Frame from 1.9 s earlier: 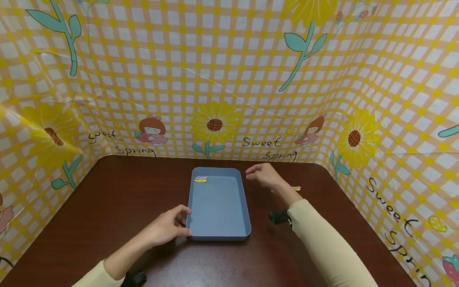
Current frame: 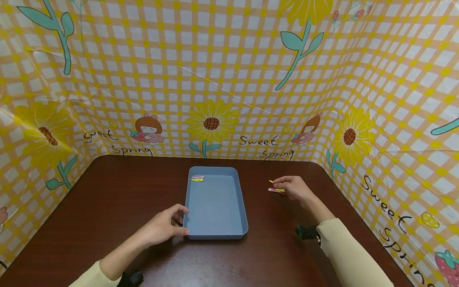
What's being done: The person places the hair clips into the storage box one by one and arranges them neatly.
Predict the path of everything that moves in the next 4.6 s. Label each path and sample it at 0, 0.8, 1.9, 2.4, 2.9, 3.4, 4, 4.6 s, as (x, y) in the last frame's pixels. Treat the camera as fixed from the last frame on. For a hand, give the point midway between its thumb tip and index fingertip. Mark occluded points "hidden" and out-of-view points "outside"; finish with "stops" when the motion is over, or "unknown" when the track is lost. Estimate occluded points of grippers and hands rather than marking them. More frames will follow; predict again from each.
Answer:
right hand: (286, 183) (295, 191) (300, 196) (298, 194) (295, 191) (296, 194) (300, 195) (302, 195)

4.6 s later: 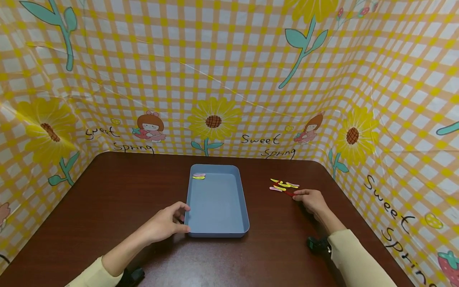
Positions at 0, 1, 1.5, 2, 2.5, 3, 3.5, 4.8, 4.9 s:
red hair clip: (288, 194) (289, 194) (292, 190) (283, 183) (272, 176) (260, 172) (247, 169) (222, 170) (220, 171)
right hand: (304, 194) (305, 194) (306, 190) (299, 182) (288, 176) (276, 172) (264, 168) (239, 170) (237, 171)

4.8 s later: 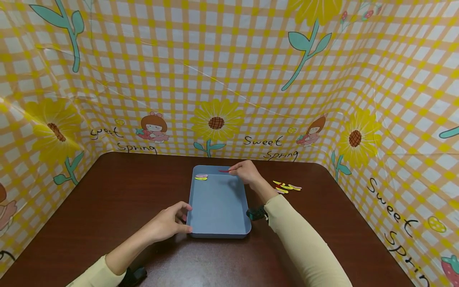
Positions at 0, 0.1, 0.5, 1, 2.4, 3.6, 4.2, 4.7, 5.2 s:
red hair clip: (224, 171) (222, 172) (215, 174) (207, 176) (200, 181) stops
right hand: (241, 171) (239, 172) (232, 174) (224, 176) (217, 180) (218, 181) (219, 180) (223, 177) (233, 176)

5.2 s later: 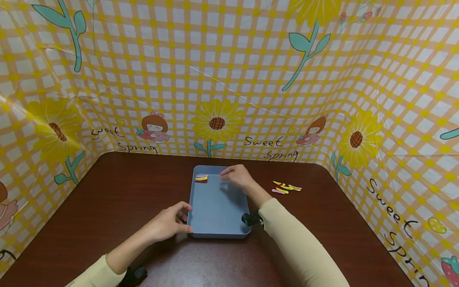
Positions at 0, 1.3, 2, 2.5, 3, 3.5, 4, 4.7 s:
right hand: (234, 176) (271, 176) (293, 180) (299, 187) (298, 190) stops

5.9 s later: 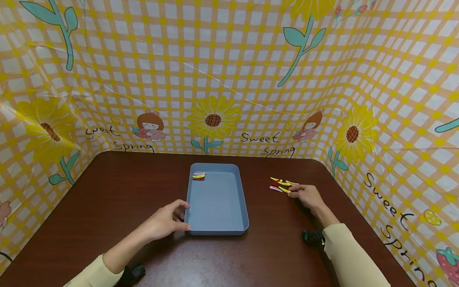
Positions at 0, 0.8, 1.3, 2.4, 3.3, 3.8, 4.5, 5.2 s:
yellow hair clip: (285, 190) (285, 190) (286, 188) (267, 172) (240, 166) (226, 167) (209, 173) (201, 179)
right hand: (299, 191) (300, 191) (301, 189) (282, 172) (256, 166) (242, 167) (226, 173) (219, 178)

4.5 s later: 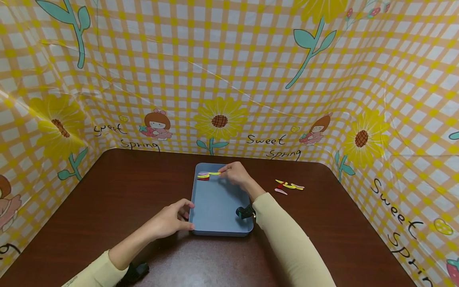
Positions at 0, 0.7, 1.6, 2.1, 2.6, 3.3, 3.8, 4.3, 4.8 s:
yellow hair clip: (214, 173) (206, 179) (203, 182) stops
right hand: (231, 174) (224, 178) (220, 181) (221, 181) (230, 177) (246, 175) (258, 175) (272, 178) (284, 181)

